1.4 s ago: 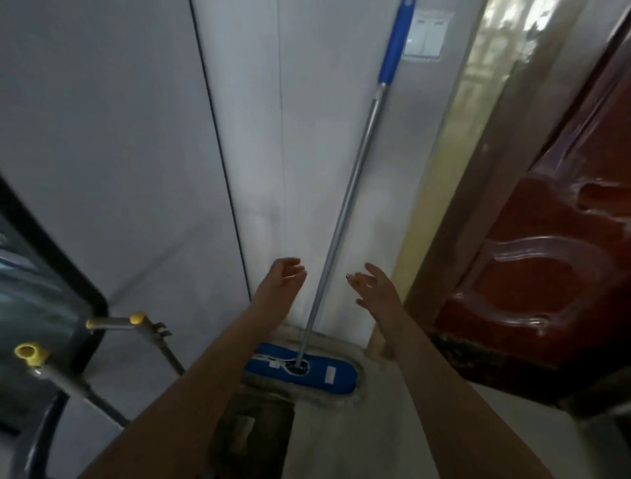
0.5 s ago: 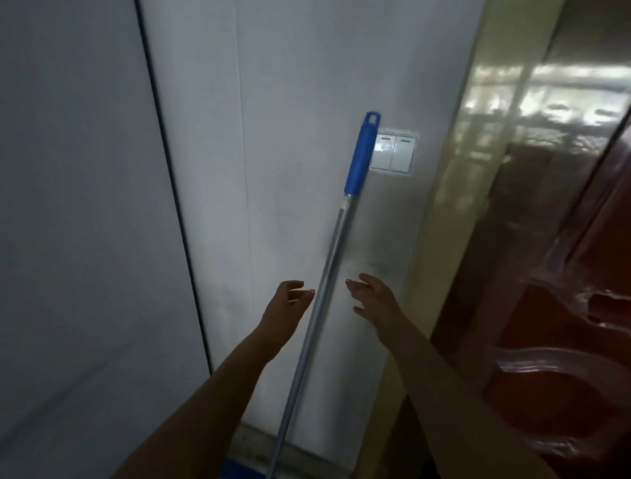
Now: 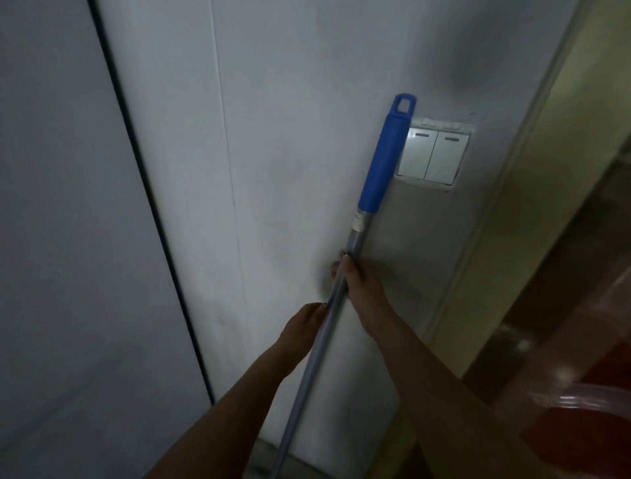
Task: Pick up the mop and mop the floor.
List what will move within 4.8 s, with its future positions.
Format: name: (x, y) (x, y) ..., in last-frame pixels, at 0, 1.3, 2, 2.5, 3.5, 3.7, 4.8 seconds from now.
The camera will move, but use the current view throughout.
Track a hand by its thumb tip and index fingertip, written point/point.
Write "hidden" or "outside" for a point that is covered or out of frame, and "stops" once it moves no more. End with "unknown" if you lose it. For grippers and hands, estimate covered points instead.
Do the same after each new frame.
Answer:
blue flat mop with metal handle: (315, 360) (292, 361) (355, 369) (391, 447) hidden hidden hidden
left hand: (323, 303)/(325, 303) (300, 275)/(310, 287) (389, 281)/(398, 298) (448, 369)/(453, 378) unknown
right hand: (342, 255)/(332, 263) (298, 205)/(292, 243) (402, 194)/(384, 246) (487, 270)/(479, 352) unknown

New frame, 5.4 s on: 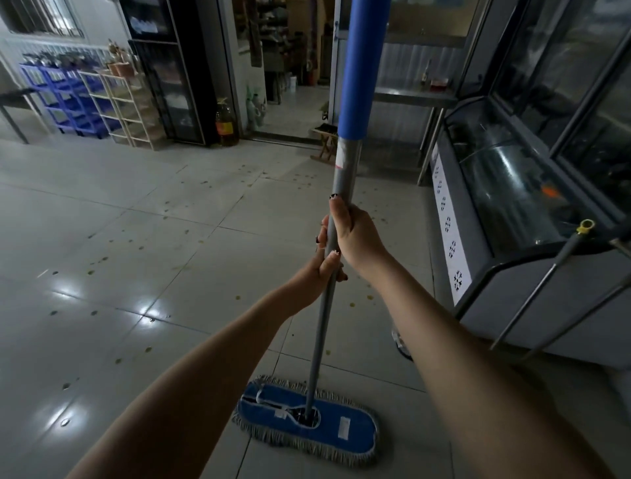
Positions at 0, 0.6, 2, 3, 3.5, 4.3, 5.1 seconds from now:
blue flat mop with metal handle: (324, 314) (303, 344) outside outside outside (288, 383) (265, 379)
left hand: (342, 251)/(331, 249) (333, 281)/(341, 283) outside outside outside (304, 406)/(299, 411) (279, 414)/(273, 416)
right hand: (329, 195)/(324, 226) (326, 220)/(319, 248) outside outside outside (271, 421)/(273, 438) (257, 414)/(239, 438)

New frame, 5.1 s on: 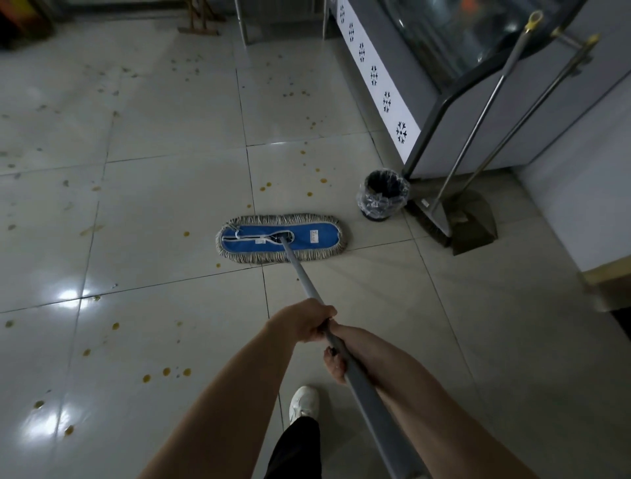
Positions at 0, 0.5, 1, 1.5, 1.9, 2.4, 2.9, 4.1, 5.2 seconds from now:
blue flat mop with metal handle: (310, 288) (336, 422) (333, 466) (283, 358) (213, 237) (197, 202) (235, 255) (306, 344) (263, 151)
left hand: (334, 312)/(331, 316) (366, 434)/(364, 446) (361, 470)/outside (310, 366)/(307, 381) (239, 251)/(233, 258) (222, 216)/(215, 224) (260, 267)/(256, 277) (336, 348)/(334, 364) (285, 170)/(283, 179)
right hand: (326, 322)/(327, 351) (362, 478)/outside outside (298, 388)/(303, 425) (221, 258)/(218, 281) (196, 222)/(194, 230) (243, 282)/(242, 296) (326, 398)/(338, 436) (263, 165)/(264, 169)

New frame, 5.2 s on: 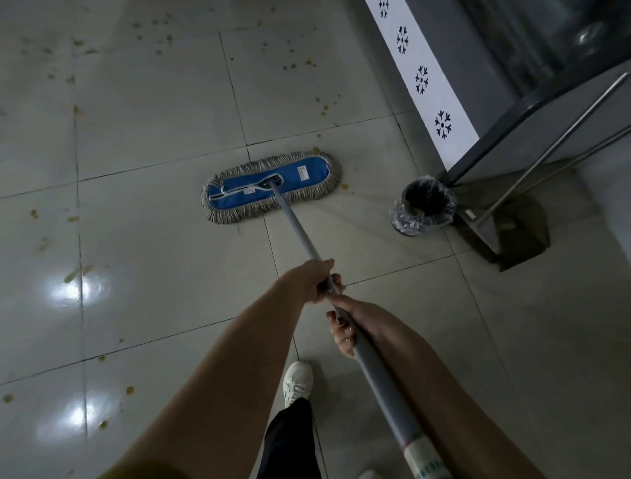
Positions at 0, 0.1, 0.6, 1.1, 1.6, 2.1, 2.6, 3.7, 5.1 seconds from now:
blue flat mop with metal handle: (311, 251) (318, 254) (414, 343) (457, 372) (403, 269) (371, 189) (372, 92) outside (319, 4)
left hand: (336, 261)/(334, 271) (343, 267)/(339, 276) (429, 348)/(423, 355) (468, 373)/(462, 377) (425, 284)/(425, 292) (397, 205)/(392, 216) (389, 109)/(385, 118) (336, 18)/(329, 33) (342, 22)/(329, 42)
right hand: (322, 296)/(330, 319) (333, 305)/(342, 327) (451, 408)/(476, 456) (495, 438)/outside (432, 311)/(454, 352) (392, 217)/(403, 240) (392, 107)/(403, 115) outside (332, 9)/(335, 12)

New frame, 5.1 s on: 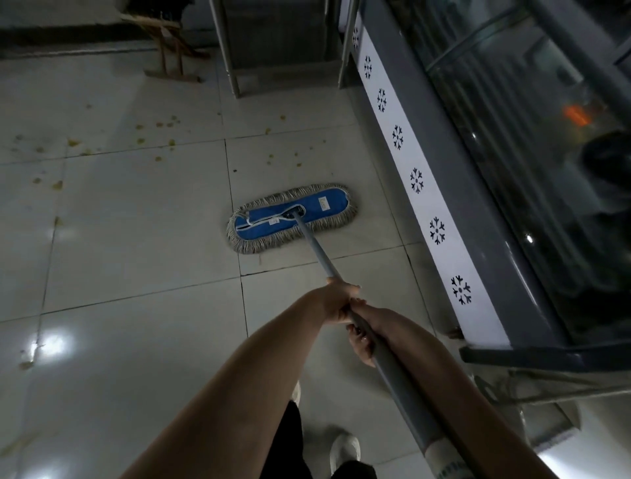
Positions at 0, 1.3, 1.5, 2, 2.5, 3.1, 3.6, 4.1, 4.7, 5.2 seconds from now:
blue flat mop with metal handle: (330, 270) (317, 90) (308, 71) (296, 37) (320, 72) (328, 87) (299, 44) (291, 37) (316, 64) (333, 108)
left hand: (358, 287)/(340, 284) (336, 110)/(330, 113) (327, 90)/(324, 93) (314, 62)/(311, 55) (338, 100)/(337, 96) (349, 117)/(345, 115) (320, 68)/(314, 65) (313, 56)/(309, 63) (330, 90)/(331, 83) (343, 131)/(347, 126)
right hand: (346, 300)/(351, 331) (330, 102)/(334, 111) (322, 85)/(323, 94) (309, 49)/(309, 55) (335, 82)/(335, 94) (347, 94)/(353, 98) (313, 50)/(316, 55) (304, 40)/(307, 47) (326, 76)/(343, 72) (352, 126)/(374, 118)

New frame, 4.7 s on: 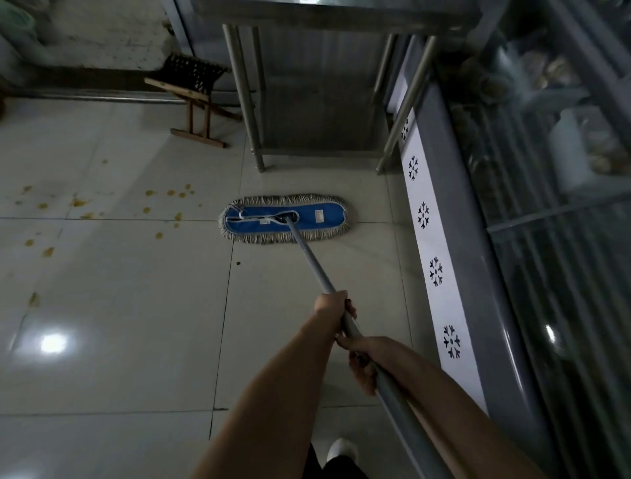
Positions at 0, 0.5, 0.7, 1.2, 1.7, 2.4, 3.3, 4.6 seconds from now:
blue flat mop with metal handle: (326, 283) (332, 402) (312, 418) (294, 350) (253, 239) (222, 147) (199, 93) (43, 59)
left hand: (346, 296)/(346, 301) (349, 395)/(353, 408) (335, 408)/(337, 421) (323, 349)/(325, 354) (283, 245)/(281, 244) (245, 147)/(249, 148) (217, 99)/(227, 97) (79, 71)/(77, 66)
right hand: (332, 340)/(357, 358) outside outside (325, 412)/(359, 425) (282, 270)/(303, 267) (259, 158)/(269, 145) (230, 93)/(242, 80) (61, 47)/(76, 46)

